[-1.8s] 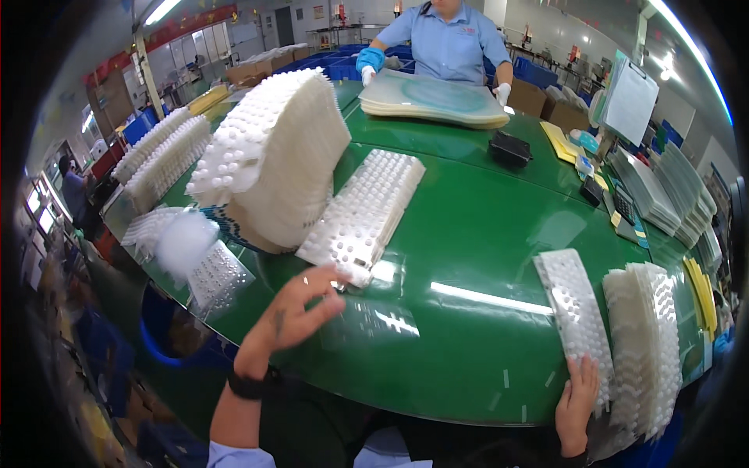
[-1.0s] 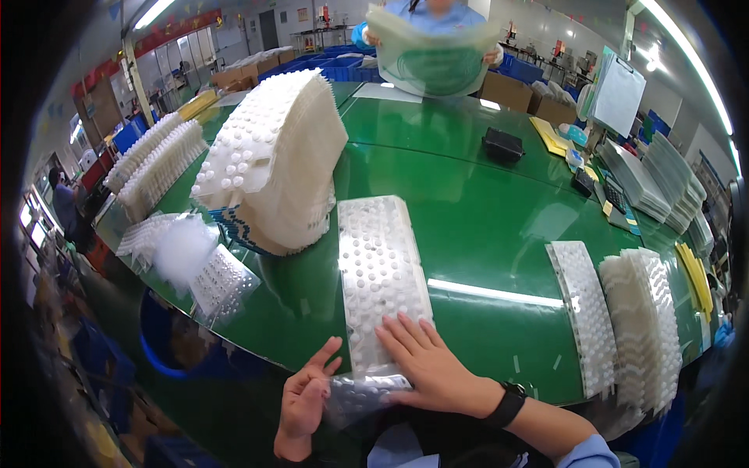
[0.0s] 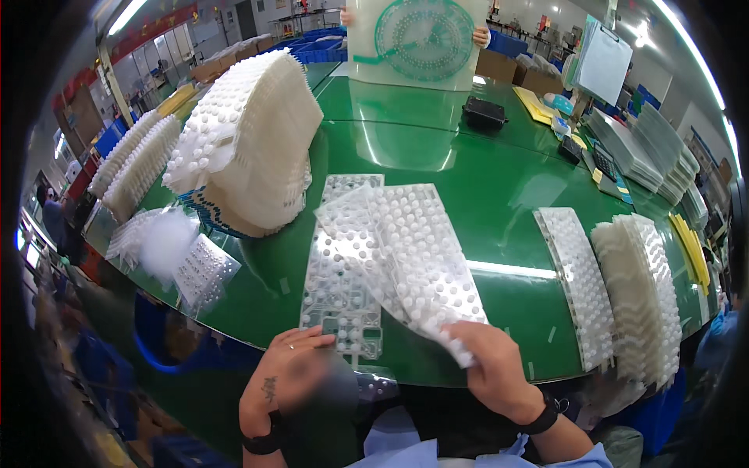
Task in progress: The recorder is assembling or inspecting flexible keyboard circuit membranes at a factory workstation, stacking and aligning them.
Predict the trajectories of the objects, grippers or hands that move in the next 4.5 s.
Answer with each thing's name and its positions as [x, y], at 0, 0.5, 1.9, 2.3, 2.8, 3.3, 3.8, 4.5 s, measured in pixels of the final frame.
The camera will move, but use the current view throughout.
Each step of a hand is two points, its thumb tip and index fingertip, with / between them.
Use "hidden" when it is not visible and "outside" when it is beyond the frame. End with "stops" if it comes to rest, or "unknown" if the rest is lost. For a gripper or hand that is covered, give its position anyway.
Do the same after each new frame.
keyboard membrane with white domes: [427, 263] [498, 214] [568, 225] [523, 280] [536, 245] [431, 236] stops
keyboard membrane with white domes: hidden hidden hidden [561, 301] [561, 301] [534, 288] [513, 297] [513, 297]
keyboard membrane with white domes: hidden hidden [503, 280] [485, 277] [467, 280] stops
keyboard membrane with white domes: [343, 267] [343, 258] [326, 234] stops
clear sticker backing film: [360, 384] [377, 388] [479, 420] [462, 405] [462, 415] [447, 407] [488, 420] [496, 436]
left hand: [331, 371]/[321, 372] [348, 380]/[338, 380] [457, 409]/[440, 403] [450, 393]/[437, 387] [443, 411]/[434, 405] [433, 400]/[423, 392] [463, 418]/[453, 411] [494, 429]/[486, 422]
right hand: [475, 344]/[459, 326] [530, 317]/[517, 283] [615, 307]/[617, 283] [536, 380]/[527, 361] [569, 302]/[571, 267] [515, 376]/[528, 339] [517, 404]/[520, 372] [514, 431]/[517, 424]

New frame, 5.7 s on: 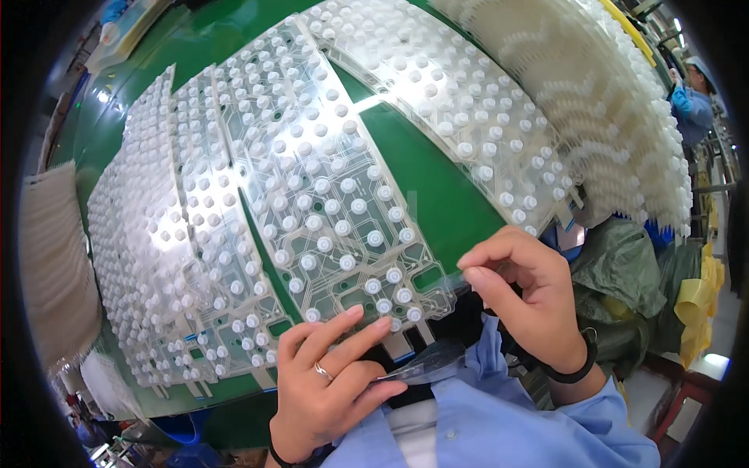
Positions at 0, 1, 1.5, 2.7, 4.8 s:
clear sticker backing film: [424, 365] [423, 369] [419, 372] [442, 348] [440, 355]
left hand: [399, 386]/[367, 379] [401, 395]/[366, 389] [400, 393]/[365, 387] [422, 375]/[394, 374] [413, 384]/[385, 380]
right hand: [472, 276]/[466, 266] [442, 263]/[438, 256] [441, 267]/[433, 248] [473, 292]/[468, 280] [461, 267]/[467, 228]

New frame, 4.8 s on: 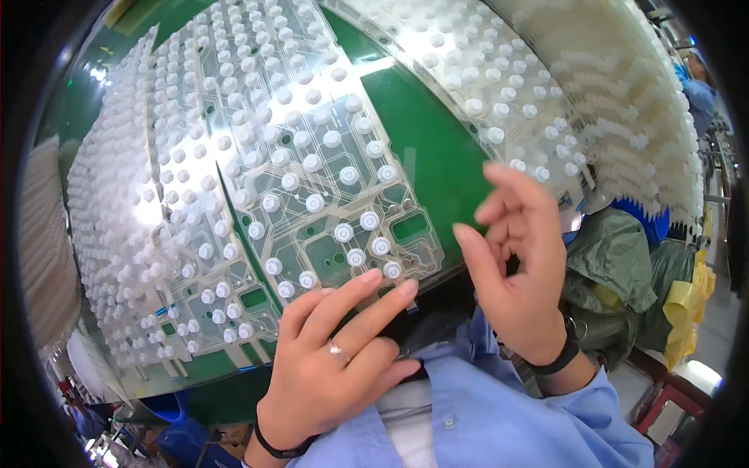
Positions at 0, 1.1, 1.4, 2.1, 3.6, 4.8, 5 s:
keyboard membrane with white domes: [190, 187] [235, 169] [233, 182] stops
clear sticker backing film: [433, 337] [405, 349] [379, 386] [372, 363] [350, 372] [392, 354] [391, 354]
left hand: [402, 368]/[371, 363] [377, 374]/[342, 368] [376, 393]/[341, 394] [347, 382]/[308, 376] [346, 387]/[303, 382] [371, 382]/[339, 380] [373, 383]/[340, 380]
right hand: [463, 239]/[472, 196] [592, 216]/[642, 183] [406, 385]/[399, 375] [390, 261]/[386, 251] [358, 340]/[332, 290] [388, 283]/[376, 275] [388, 280]/[375, 273]

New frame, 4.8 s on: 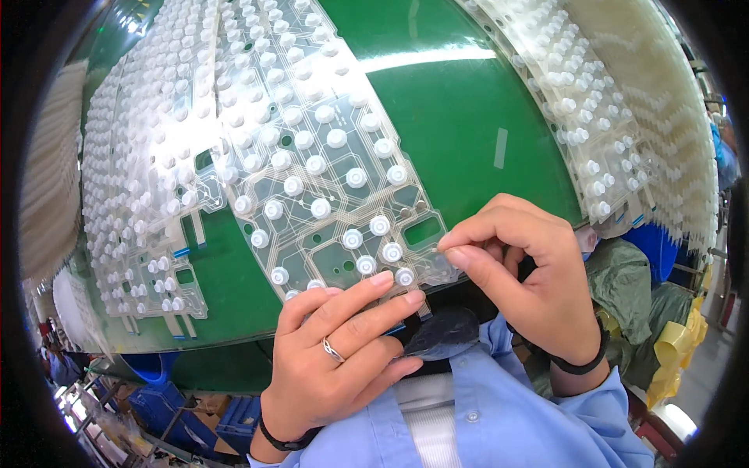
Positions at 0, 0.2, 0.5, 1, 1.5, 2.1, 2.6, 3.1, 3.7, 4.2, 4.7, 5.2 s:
keyboard membrane with white domes: [170, 105] [170, 105] [170, 105] [170, 105] [170, 105] [170, 105] [170, 105] [275, 68] [276, 115] stops
keyboard membrane with white domes: [298, 123] [298, 123] [298, 123] [298, 123] [346, 145] [549, 43] [547, 50] stops
keyboard membrane with white domes: [129, 199] [129, 199] [129, 199] [129, 199] [129, 199] [129, 199] [129, 199] [160, 148] [156, 166] stops
clear sticker backing film: [442, 333] [441, 333] [441, 334] [434, 329] [412, 339] [408, 369] [358, 357] [316, 341] [367, 388] [386, 398] [407, 347] [396, 366]
left hand: [415, 362]/[381, 358] [417, 363]/[381, 358] [416, 363]/[382, 356] [411, 357]/[383, 353] [403, 402]/[373, 388] [366, 385]/[340, 372] [318, 363]/[289, 356] [283, 330]/[262, 327] [346, 398]/[314, 387] [412, 396]/[372, 385] [385, 375]/[338, 365] [385, 383]/[331, 371]
right hand: [462, 255]/[452, 245] [461, 252]/[451, 243] [460, 250]/[449, 239] [462, 260]/[451, 224] [455, 326]/[449, 331] [650, 186]/[655, 150] [230, 252]/[181, 179] [364, 280]/[316, 202] [370, 354]/[334, 296] [412, 398]/[409, 395] [465, 232]/[461, 222] [436, 212]/[436, 206]

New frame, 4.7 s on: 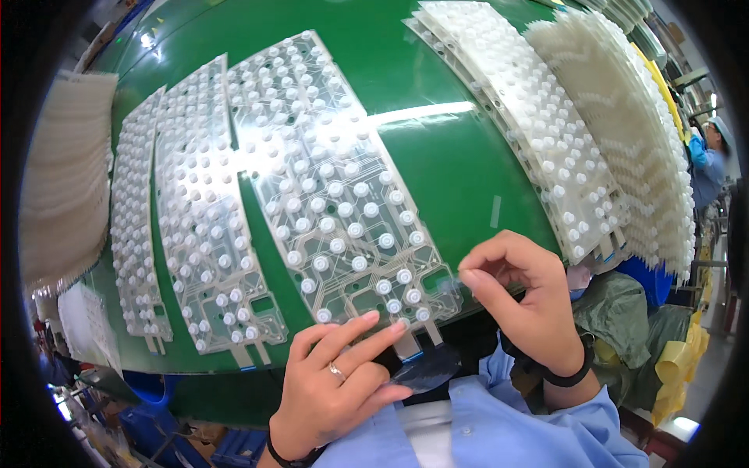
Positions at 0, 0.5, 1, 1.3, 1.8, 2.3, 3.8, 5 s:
clear sticker backing film: [424, 370] [415, 386] [414, 385] [415, 386] [408, 404] [428, 422] [438, 360] [442, 356]
left hand: [406, 394]/[366, 386] [406, 401]/[360, 392] [407, 401]/[361, 393] [409, 401]/[360, 394] [417, 411]/[389, 393] [439, 422]/[403, 411] [425, 384]/[395, 382] [423, 379]/[400, 379]
right hand: [470, 278]/[467, 271] [448, 264]/[448, 259] [448, 264]/[448, 258] [446, 264]/[447, 258] [440, 399]/[430, 375] [453, 415]/[448, 406] [462, 291]/[458, 286] [453, 278]/[469, 230]

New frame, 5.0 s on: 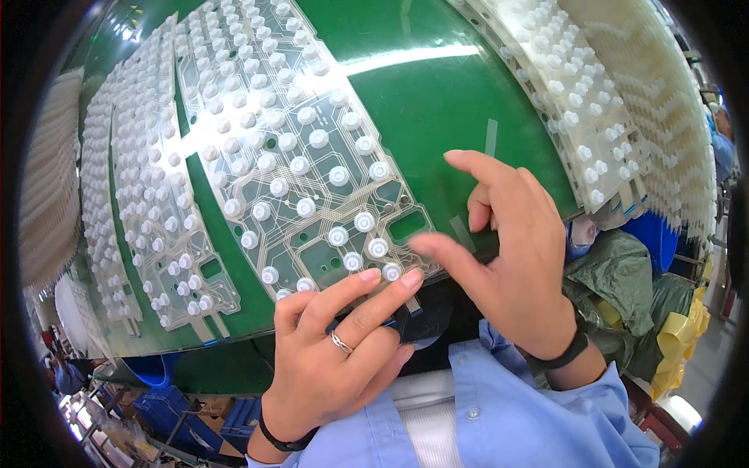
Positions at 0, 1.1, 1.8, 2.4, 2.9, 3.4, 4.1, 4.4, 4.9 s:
keyboard membrane with white domes: [287, 140] [495, 15] [535, 48] stops
keyboard membrane with white domes: [152, 181] [152, 181] [152, 181] [152, 181] [152, 181] [152, 181] [211, 161] [216, 169] [216, 169]
clear sticker backing film: hidden [91, 312] [235, 314] [360, 379] [346, 389] [283, 367] [391, 351] stops
small clear adhesive strip: hidden hidden hidden hidden hidden [398, 338] [354, 268] stops
left hand: [401, 353]/[372, 354] [98, 317]/[94, 316] [236, 378]/[188, 352] [334, 377]/[315, 341] [324, 390]/[307, 375] [251, 361]/[230, 356] [364, 369]/[337, 364] stops
right hand: [431, 227]/[448, 164] [621, 240]/[627, 166] [434, 398]/[407, 255] [393, 368]/[371, 328] [382, 377]/[372, 357] [423, 332]/[420, 324] [376, 260]/[373, 252] stops

